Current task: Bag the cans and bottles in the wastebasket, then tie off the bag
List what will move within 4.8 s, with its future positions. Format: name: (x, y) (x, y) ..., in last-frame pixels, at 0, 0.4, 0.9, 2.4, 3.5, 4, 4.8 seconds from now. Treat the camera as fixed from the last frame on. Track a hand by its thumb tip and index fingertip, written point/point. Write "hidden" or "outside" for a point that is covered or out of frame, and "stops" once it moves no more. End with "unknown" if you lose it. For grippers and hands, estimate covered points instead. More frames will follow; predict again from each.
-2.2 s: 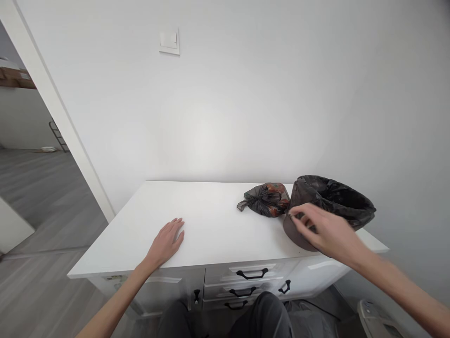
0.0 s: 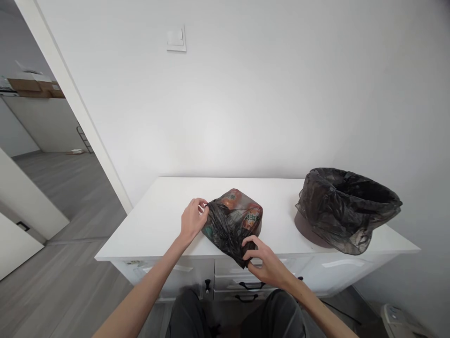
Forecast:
translucent black plastic bag: (234, 224) (233, 223) (233, 220) (228, 235) (226, 226) (225, 223) (224, 222)
clear bottle with teal cap: hidden hidden hidden hidden (197, 227) (193, 213) (161, 189)
left hand: (206, 209)/(206, 205) (194, 201)/(194, 202) (220, 239)/(224, 230) (214, 240)/(208, 232) (194, 223)/(184, 223) (184, 214)/(178, 205) (157, 174)/(152, 172)
right hand: (252, 264)/(244, 264) (264, 257)/(260, 264) (245, 262)/(239, 250) (233, 218)/(226, 199) (241, 244)/(223, 238) (238, 238)/(229, 231) (239, 238)/(235, 237)

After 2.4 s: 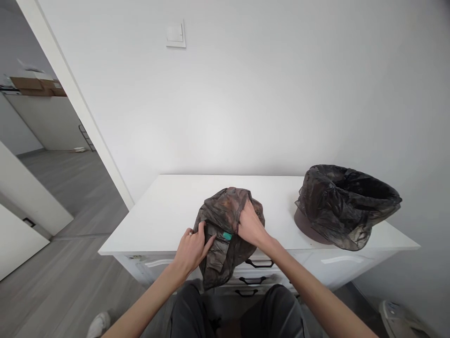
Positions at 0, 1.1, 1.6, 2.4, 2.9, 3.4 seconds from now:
translucent black plastic bag: (227, 231) (225, 221) stops
clear bottle with teal cap: hidden (197, 223) (193, 209) (161, 186) stops
clear bottle with teal cap: hidden (227, 233) (232, 229) hidden hidden (239, 219)
left hand: (214, 235)/(207, 228) (194, 219)/(184, 219) (184, 210)/(178, 202) (156, 171)/(152, 169) (162, 177)/(147, 173) (176, 187)/(176, 182)
right hand: (232, 214)/(225, 196) (240, 239)/(222, 233) (237, 234)/(228, 227) (239, 234)/(234, 233) (239, 234)/(234, 233) (242, 219)/(242, 224)

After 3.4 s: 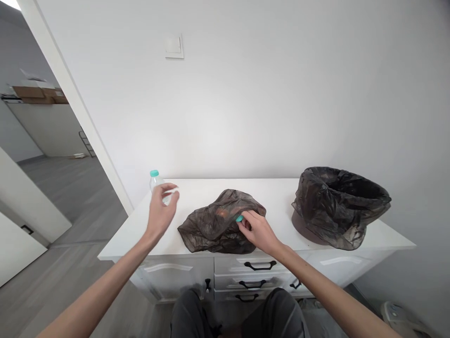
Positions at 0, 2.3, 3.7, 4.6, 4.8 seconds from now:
translucent black plastic bag: (221, 223) (218, 228) (221, 230) (225, 227) (231, 223)
clear bottle with teal cap: (237, 222) (148, 197) stops
orange soda can: hidden hidden (135, 231) (142, 220) (142, 220)
orange soda can: hidden hidden (256, 213) (255, 218) (264, 220)
left hand: (176, 191)/(175, 186) (157, 209)/(130, 202) (150, 230)/(123, 227) (159, 223)/(140, 218) (231, 266)/(238, 256)
right hand: (240, 221)/(240, 227) (228, 223)/(220, 216) (240, 252)/(227, 239) (249, 227)/(242, 214) (259, 224)/(253, 212)

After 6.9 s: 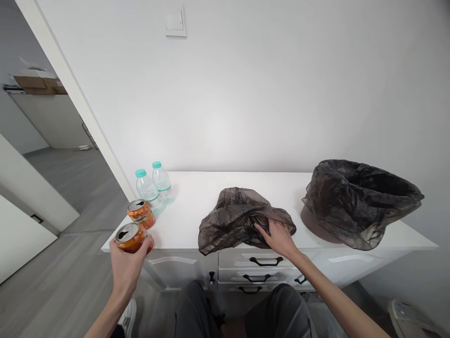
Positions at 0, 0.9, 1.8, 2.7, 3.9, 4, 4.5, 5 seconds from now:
translucent black plastic bag: (242, 219) (240, 220) (249, 219) (246, 235) (235, 229) (234, 227) (235, 215) (234, 219)
orange soda can: (133, 238) (130, 229) stops
right hand: (257, 225)/(265, 214) (258, 241)/(258, 223) (248, 233)/(241, 226) (273, 215)/(268, 206) (279, 268)/(254, 242) (281, 258)/(260, 243) (222, 218)/(220, 200) (240, 210)/(242, 202)

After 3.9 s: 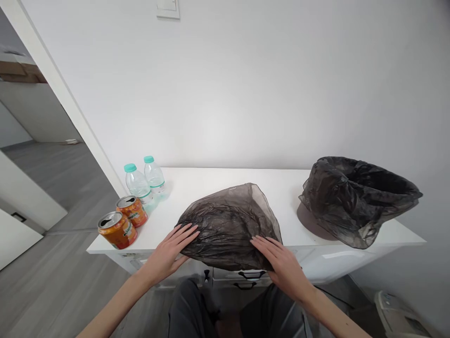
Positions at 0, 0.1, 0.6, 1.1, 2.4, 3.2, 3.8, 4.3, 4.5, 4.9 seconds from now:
translucent black plastic bag: (231, 228) (229, 226) (229, 214) (229, 218) (230, 230) (231, 224) (232, 225) (252, 218) (253, 217) (264, 203)
left hand: (190, 253)/(200, 233) (186, 249)/(200, 237) (196, 225)/(199, 207) (191, 255)/(194, 226) (215, 248)/(222, 226) (223, 230)/(229, 215) (219, 229)/(220, 214) (213, 220)/(210, 210) (212, 222)/(210, 212) (212, 223)/(210, 214)
right hand: (275, 268)/(250, 242) (277, 258)/(257, 242) (217, 218)/(215, 198) (236, 209)/(238, 200) (246, 242)/(236, 237) (238, 232)/(236, 218) (248, 226)/(249, 222) (271, 211)/(269, 201) (262, 215)/(267, 199) (251, 211)/(259, 201)

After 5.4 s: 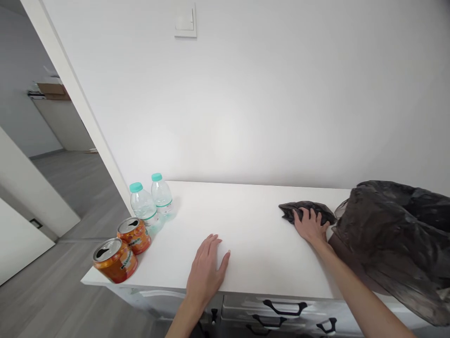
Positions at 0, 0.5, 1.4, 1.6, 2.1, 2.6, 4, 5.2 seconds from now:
brown wastebasket: (389, 252) (389, 252) (389, 252) (389, 252) (389, 252) (389, 252) (389, 252) (278, 231)
black plastic bin liner: (401, 242) (401, 242) (401, 242) (401, 242) (401, 242) (401, 242) (401, 242) (281, 224)
left hand: (226, 254)/(224, 241) (228, 256)/(226, 244) (228, 257)/(225, 239) (228, 256)/(225, 238) (229, 254)/(226, 235) (230, 253)/(227, 233) (196, 238)/(191, 239) (194, 237)/(184, 240)
right hand: (296, 211)/(300, 210) (292, 227)/(300, 214) (287, 253)/(296, 239) (287, 253)/(296, 239) (288, 251)/(296, 238) (288, 252)/(296, 238) outside/(435, 258) (293, 235)/(288, 220)

